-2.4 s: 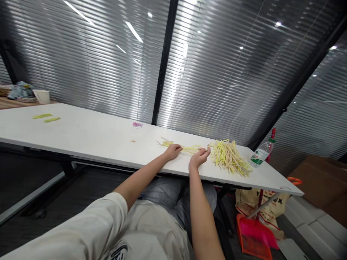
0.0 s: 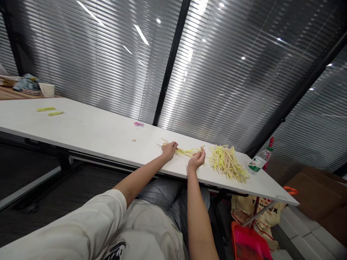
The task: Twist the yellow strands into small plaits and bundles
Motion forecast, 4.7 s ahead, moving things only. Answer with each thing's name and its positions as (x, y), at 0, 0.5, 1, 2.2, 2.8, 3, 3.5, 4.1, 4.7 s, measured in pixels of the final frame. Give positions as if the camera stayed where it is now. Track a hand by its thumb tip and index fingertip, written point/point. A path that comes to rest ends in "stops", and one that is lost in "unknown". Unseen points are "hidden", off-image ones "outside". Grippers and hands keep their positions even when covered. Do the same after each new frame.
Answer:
left hand: (177, 144)/(178, 146) (181, 147)/(181, 151) (182, 149)/(180, 154) (182, 150)/(180, 155) stops
right hand: (201, 153)/(201, 147) (198, 152)/(197, 148) (198, 152)/(196, 148) (196, 152)/(193, 148) stops

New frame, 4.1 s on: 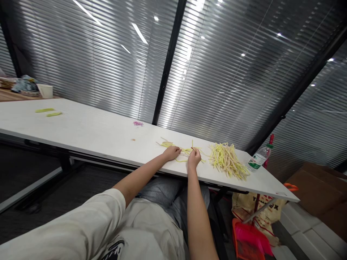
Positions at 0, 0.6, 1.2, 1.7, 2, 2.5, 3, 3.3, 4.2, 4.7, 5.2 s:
left hand: (182, 150)/(179, 154) (181, 150)/(179, 154) (181, 151)/(179, 155) (181, 151)/(179, 155) (181, 150)/(179, 155) (181, 150)/(180, 154) (182, 151)/(180, 154) (183, 150)/(180, 154) (184, 146)/(181, 148) (181, 144)/(179, 146) (178, 141)/(177, 143)
right hand: (194, 151)/(192, 147) (193, 151)/(190, 148) (191, 151)/(188, 148) (190, 151)/(188, 148) (191, 151)/(188, 148) (191, 151)/(188, 148) (190, 151)/(188, 149) (191, 151)/(188, 149) (185, 151)/(182, 152) (183, 151)/(181, 150) (181, 150)/(181, 145)

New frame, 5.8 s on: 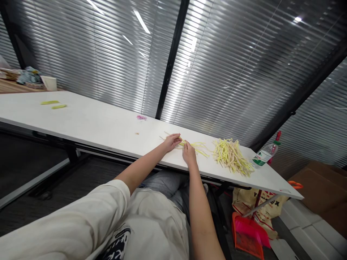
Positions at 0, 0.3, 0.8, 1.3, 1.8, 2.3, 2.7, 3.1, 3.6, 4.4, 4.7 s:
left hand: (180, 134)/(179, 135) (180, 135)/(179, 135) (183, 138)/(181, 139) (184, 146)/(184, 146) (185, 148)/(186, 149) (184, 145)/(184, 146) (183, 141)/(183, 141) (183, 143)/(183, 143) (183, 144)/(183, 144) stops
right hand: (185, 144)/(184, 140) (187, 144)/(185, 140) (192, 143)/(190, 140) (193, 143)/(191, 140) (196, 143)/(194, 140) (191, 142)/(190, 139) (193, 142)/(190, 140) (192, 143)/(189, 142) (191, 143)/(188, 142) (188, 144)/(186, 144) (187, 144)/(185, 144)

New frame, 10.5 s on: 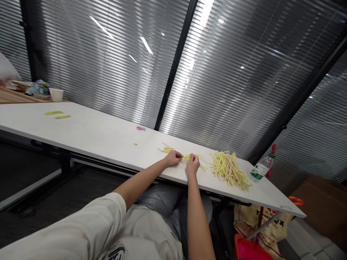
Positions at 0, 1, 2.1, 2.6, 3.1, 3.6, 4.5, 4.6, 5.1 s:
left hand: (180, 159)/(184, 158) (177, 159)/(181, 160) (179, 161)/(182, 160) (185, 161)/(184, 163) (185, 163)/(185, 164) (186, 165)/(186, 167) (183, 166)/(180, 167) stops

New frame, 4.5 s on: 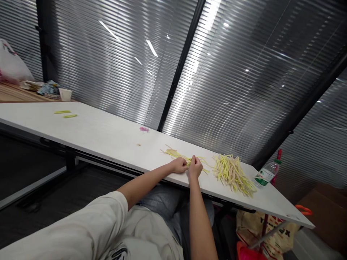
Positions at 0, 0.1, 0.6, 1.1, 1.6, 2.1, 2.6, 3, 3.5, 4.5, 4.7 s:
left hand: (185, 168)/(183, 169) (185, 168)/(182, 169) (186, 169)/(182, 169) (188, 170)/(182, 170) (189, 170)/(184, 171) (189, 170)/(185, 170) (190, 169)/(189, 165) (188, 167)/(189, 165) (188, 166)/(190, 164) stops
right hand: (195, 156)/(192, 163) (194, 156)/(192, 163) (194, 157)/(192, 164) (195, 156)/(192, 163) (195, 156)/(191, 163) (194, 156)/(192, 162) (194, 156)/(192, 162) (193, 156)/(191, 162) (192, 156)/(190, 162) (190, 157)/(188, 159) (187, 157)/(186, 156)

